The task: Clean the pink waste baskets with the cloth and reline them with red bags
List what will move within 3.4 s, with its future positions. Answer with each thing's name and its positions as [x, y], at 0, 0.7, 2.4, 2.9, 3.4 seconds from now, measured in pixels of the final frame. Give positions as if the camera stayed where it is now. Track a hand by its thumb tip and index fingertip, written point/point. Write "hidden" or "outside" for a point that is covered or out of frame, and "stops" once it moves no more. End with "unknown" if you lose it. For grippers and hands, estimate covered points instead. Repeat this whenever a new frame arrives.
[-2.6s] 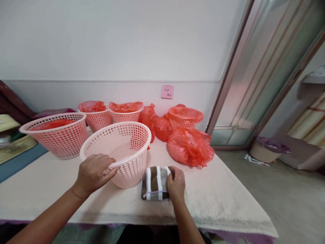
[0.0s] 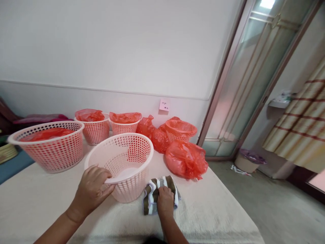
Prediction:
pink perforated waste basket: [123, 166] [134, 165] [141, 159] stops
left hand: [112, 180]/[110, 177] [122, 178]/[121, 175] unknown

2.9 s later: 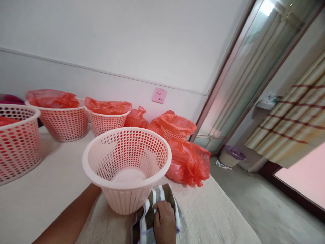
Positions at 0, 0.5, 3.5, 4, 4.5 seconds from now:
red plastic bag: hidden hidden hidden [142, 174] [136, 233]

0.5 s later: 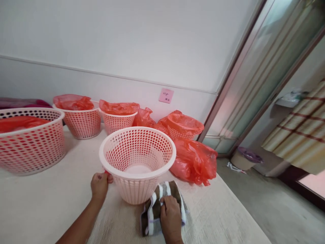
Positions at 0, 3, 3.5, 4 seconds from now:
red plastic bag: hidden outside [149, 165] [145, 214]

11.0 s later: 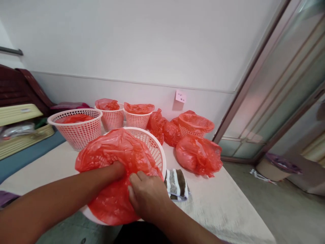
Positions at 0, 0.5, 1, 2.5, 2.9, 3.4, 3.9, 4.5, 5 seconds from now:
pink perforated waste basket: [133, 169] [133, 171] [131, 171] [96, 196] [92, 197] [97, 197] [98, 199] [95, 200] [93, 202]
red plastic bag: [119, 173] [119, 175] [124, 173] [125, 185] [128, 183] [116, 189] [109, 190] [123, 185] [124, 185]
right hand: [132, 188]/[134, 189] [133, 190]/[134, 191] [144, 176]/[145, 176] [154, 159]/[153, 148] [155, 159]/[153, 151] [156, 160]/[154, 151] [154, 161]/[153, 152] [155, 154]/[154, 153] [159, 152]/[157, 152]

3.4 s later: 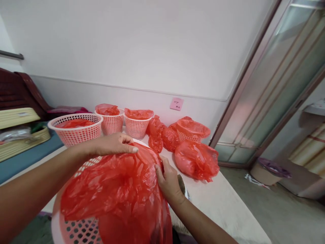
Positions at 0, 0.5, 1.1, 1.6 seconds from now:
pink perforated waste basket: [104, 202] [105, 204] [101, 206] [98, 207]
red plastic bag: [122, 193] [115, 194] [127, 190] [128, 190]
left hand: [136, 153]/[129, 154] [131, 144]/[125, 146] [132, 138]/[129, 141] [130, 137]/[124, 139]
right hand: [158, 165]/[156, 156] [157, 166]/[155, 157] [158, 159]/[156, 158] [161, 157]/[159, 157]

